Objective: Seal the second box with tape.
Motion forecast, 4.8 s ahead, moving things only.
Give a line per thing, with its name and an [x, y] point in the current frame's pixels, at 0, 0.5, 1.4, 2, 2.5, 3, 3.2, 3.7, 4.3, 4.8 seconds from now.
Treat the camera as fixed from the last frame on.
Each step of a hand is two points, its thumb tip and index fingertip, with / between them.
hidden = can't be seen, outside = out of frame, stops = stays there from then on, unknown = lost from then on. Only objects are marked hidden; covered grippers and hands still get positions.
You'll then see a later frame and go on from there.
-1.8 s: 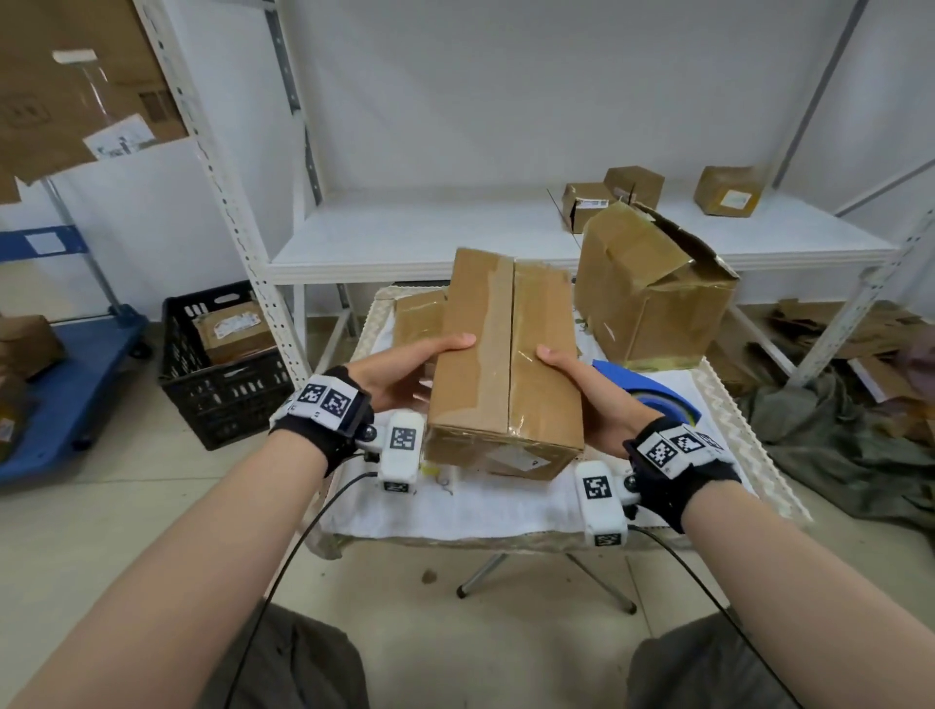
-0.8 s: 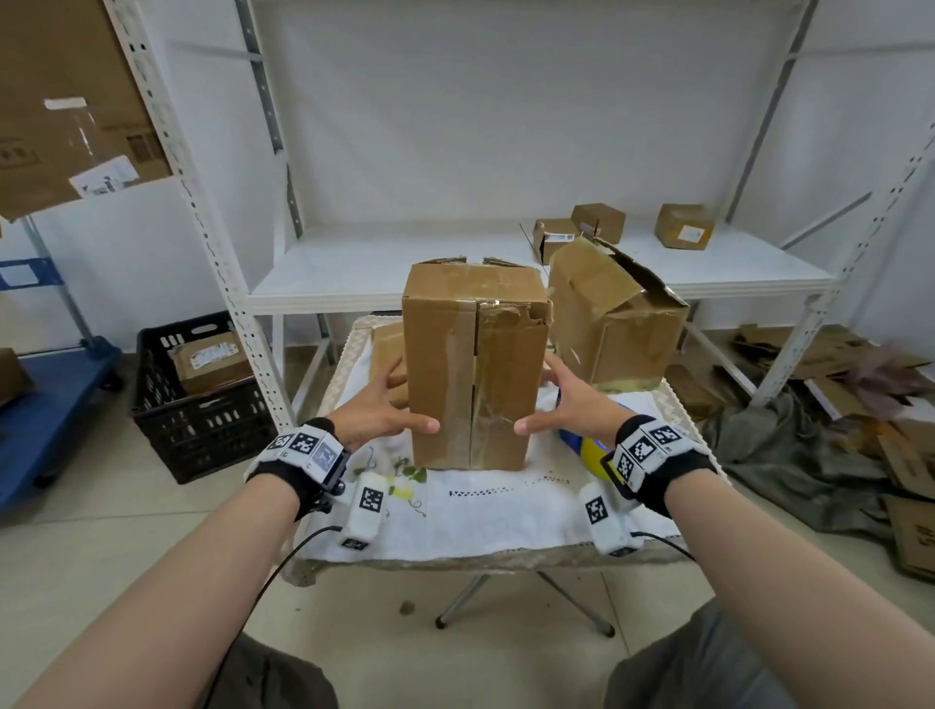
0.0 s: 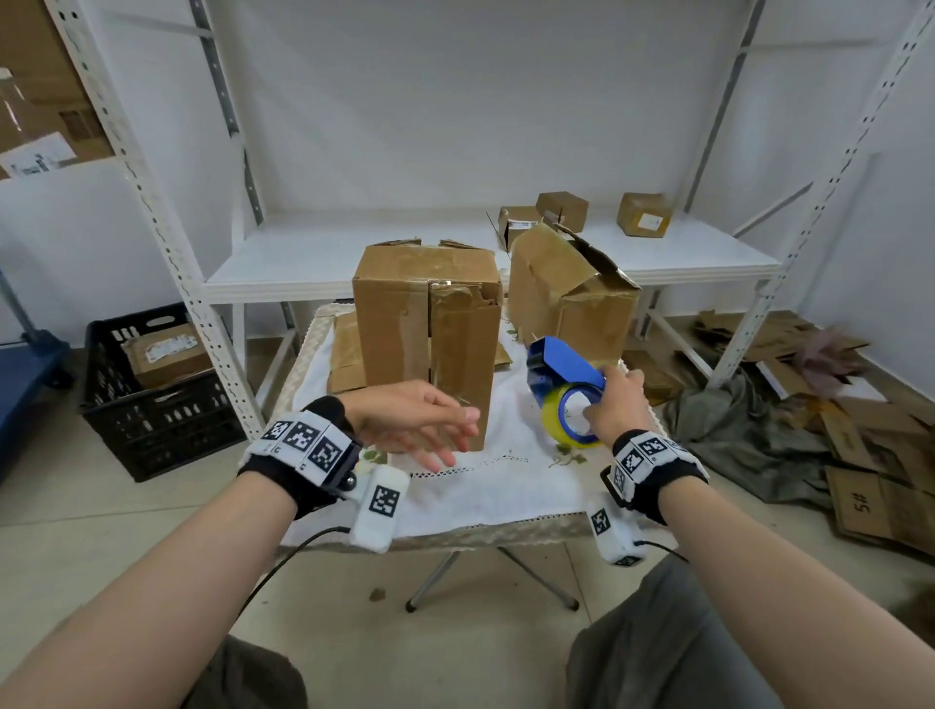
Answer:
blue tape dispenser with yellow roll: [565, 390] [584, 407] [550, 424] [489, 434] [550, 429] [564, 388] [560, 381] [548, 432] [539, 406] [539, 406]
strip of clear tape: hidden hidden hidden [422, 404] [463, 381] [523, 345] [532, 342] [493, 343] [464, 284] [435, 284]
left hand: [476, 416]/[472, 436] [536, 390]/[535, 405] [477, 389]/[466, 364] [391, 399]/[360, 357] [429, 358]/[408, 323] [505, 344]/[526, 316] [504, 330]/[525, 311] [494, 306]/[485, 264] [415, 268]/[394, 224] [390, 283]/[372, 222]
right hand: [598, 409]/[597, 381] [611, 416]/[588, 368] [527, 436]/[539, 359] [510, 437]/[496, 376] [544, 448]/[560, 387] [564, 413]/[589, 367] [559, 400]/[587, 359] [548, 393]/[571, 389] [515, 297]/[520, 256] [485, 278]/[501, 241]

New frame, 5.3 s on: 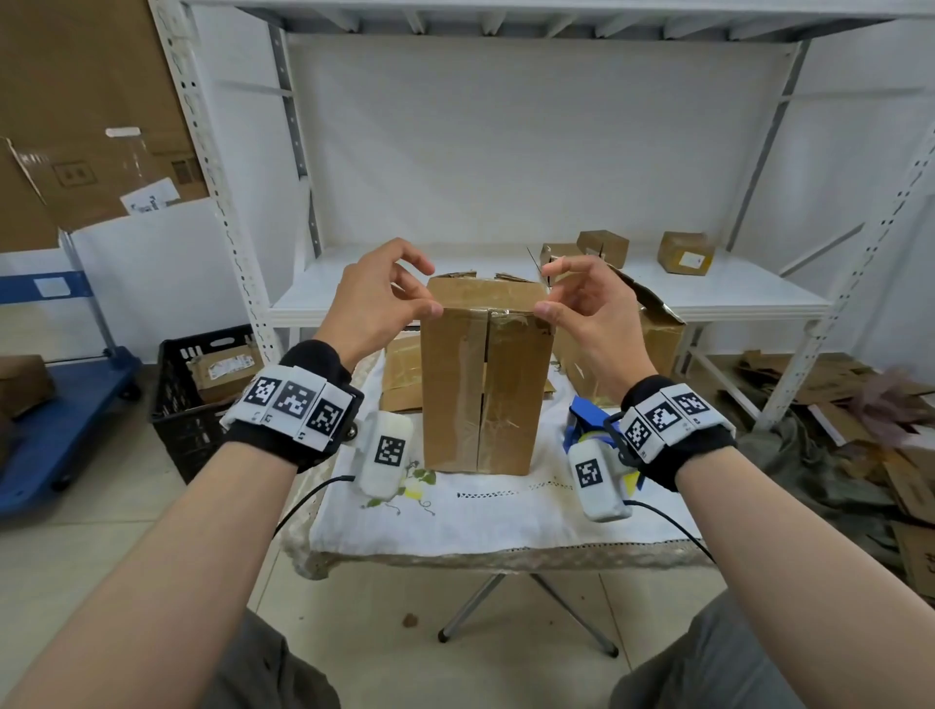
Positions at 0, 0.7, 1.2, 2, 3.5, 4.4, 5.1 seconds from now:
tall closed cardboard box: [485, 376] [485, 376] [485, 376] [485, 376] [485, 376] [478, 357] [483, 360]
left hand: [444, 305]/[432, 271] [439, 317]/[437, 272] [441, 312]/[440, 274] [442, 319]/[432, 288] [424, 308]/[417, 303] [452, 310]/[456, 309] [502, 323]/[490, 316]
right hand: [537, 305]/[548, 274] [542, 318]/[543, 265] [546, 320]/[539, 270] [528, 318]/[523, 266] [527, 314]/[522, 272] [510, 315]/[528, 282] [506, 317]/[502, 289]

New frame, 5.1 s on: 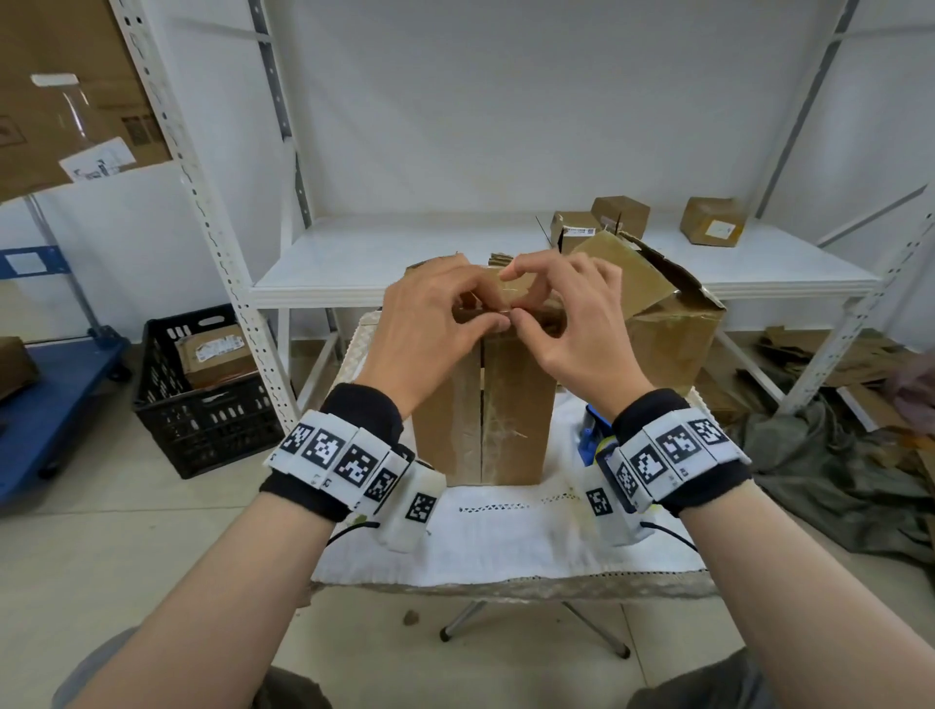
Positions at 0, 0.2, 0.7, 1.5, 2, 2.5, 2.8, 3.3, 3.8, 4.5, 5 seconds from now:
tall closed cardboard box: [485, 380] [477, 380] [479, 371] [492, 377] [480, 370] [444, 334] [463, 280] [493, 325] [493, 366] stops
left hand: [510, 318]/[495, 309] [486, 318]/[481, 308] [428, 310]/[422, 294] [528, 310]/[519, 298] [507, 308]/[508, 289] [404, 251]/[401, 232] [334, 213]/[325, 198] [388, 384]/[413, 408] [417, 401]/[419, 455] [465, 290]/[464, 284] [461, 310]/[452, 303]
right hand: [515, 310]/[510, 274] [496, 315]/[489, 277] [514, 303]/[533, 261] [541, 304]/[562, 270] [577, 319]/[587, 308] [546, 358]/[522, 391] [603, 327]/[577, 316] [514, 270]/[532, 183] [496, 316]/[489, 241] [489, 322]/[483, 249] [638, 327]/[637, 286]

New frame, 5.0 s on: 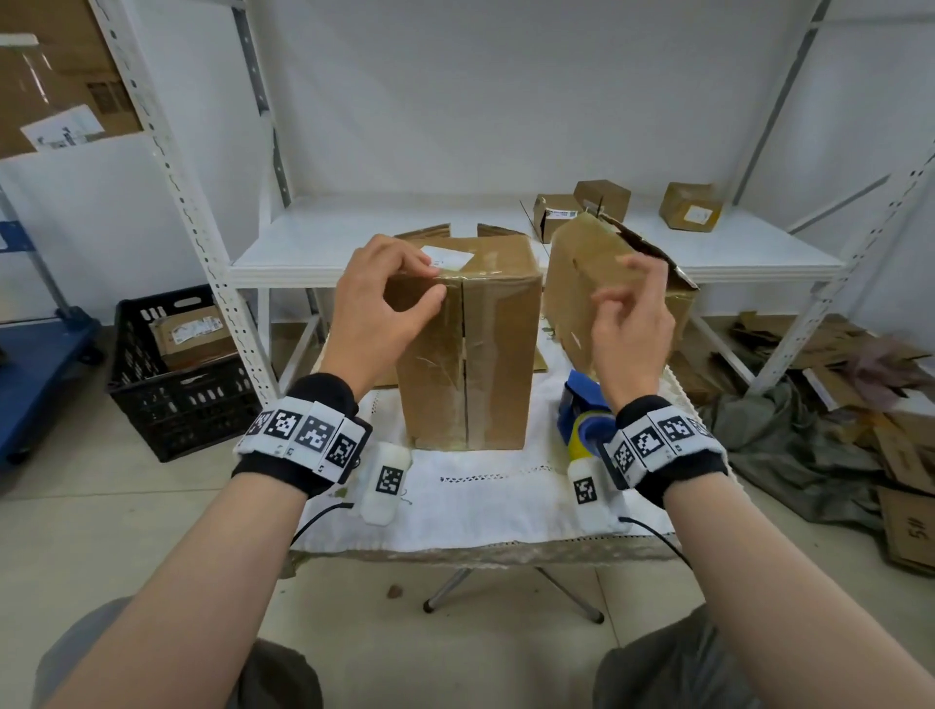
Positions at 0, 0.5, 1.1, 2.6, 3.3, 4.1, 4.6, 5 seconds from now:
blue tape dispenser with yellow roll: [586, 418] [595, 432] [596, 407] [559, 421] [520, 434] [566, 449] [590, 400] [583, 435]
strip of clear tape: hidden hidden hidden [506, 445] [454, 437] [468, 397] [573, 365] [574, 382]
left hand: [443, 285]/[434, 278] [447, 295]/[437, 262] [498, 357]/[491, 381] [492, 443]/[482, 420] [442, 436]/[430, 414] [434, 363]/[420, 346] [572, 392]/[601, 351] [581, 360]/[578, 311]
right hand: [614, 304]/[614, 263] [624, 426]/[623, 419] [626, 416]/[605, 358] [568, 438]/[567, 370] [536, 459]/[525, 393] [559, 483]/[574, 414] [578, 434]/[615, 385] [578, 397]/[597, 400]

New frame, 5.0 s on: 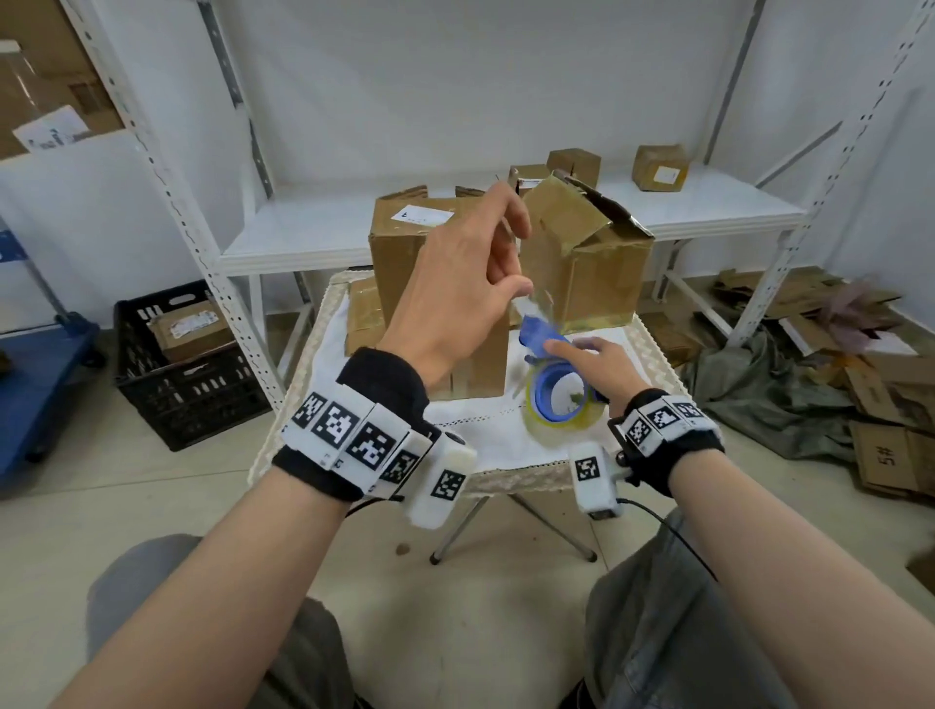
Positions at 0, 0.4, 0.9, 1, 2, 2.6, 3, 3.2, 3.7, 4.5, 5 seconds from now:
tall closed cardboard box: [402, 270] [402, 270] [402, 270] [402, 270] [402, 270] [402, 270] [402, 270] [402, 270] [402, 270] [386, 239] [374, 238]
blue tape dispenser with yellow roll: [557, 377] [561, 382] [539, 370] stops
strip of clear tape: [523, 304] [525, 304] [530, 288] [530, 286] [443, 239] [441, 237] [442, 236] [444, 235] [441, 236] [415, 239] [403, 249]
left hand: [528, 286]/[520, 241] [536, 279]/[507, 225] [528, 254]/[488, 210] [525, 252]/[484, 208] [387, 249]/[355, 186] [381, 245]/[356, 165] [385, 247]/[361, 163] [387, 242]/[366, 163] [386, 249]/[362, 171] [380, 249]/[362, 173] [407, 255]/[365, 178]
right hand: [547, 340]/[568, 345] [569, 361]/[579, 359] [578, 311]/[546, 311] [546, 332]/[542, 307] [508, 249]/[516, 203] [500, 246]/[511, 196] [503, 241]/[511, 194] [505, 242]/[510, 194] [501, 235]/[507, 188] [434, 234]/[455, 159] [402, 242]/[442, 166]

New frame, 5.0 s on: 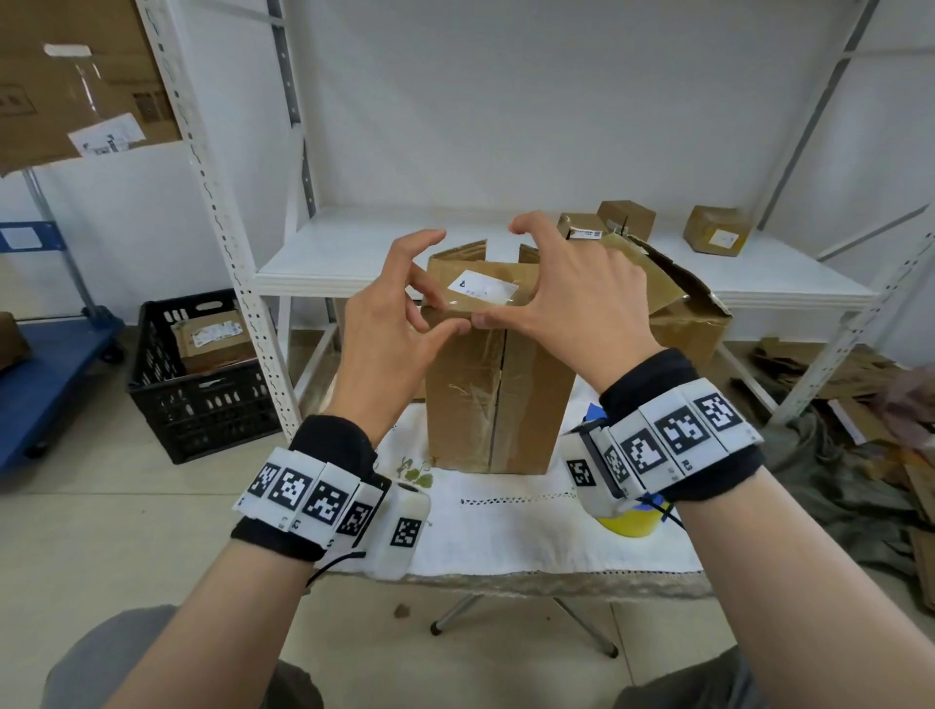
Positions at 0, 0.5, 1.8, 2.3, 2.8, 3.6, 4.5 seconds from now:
strip of clear tape: [467, 314] [465, 308] [456, 303] [460, 302] [482, 302] [508, 308] [500, 300]
left hand: [472, 322]/[438, 234] [461, 314]/[414, 242] [445, 309]/[417, 251] [456, 305]/[412, 258] [455, 302]/[427, 245] [460, 299]/[442, 235] [461, 283]/[447, 230]
right hand: [468, 306]/[522, 226] [471, 303]/[523, 240] [460, 295]/[519, 264] [458, 297]/[516, 271] [498, 295]/[508, 272] [562, 301]/[555, 255] [555, 293]/[513, 241]

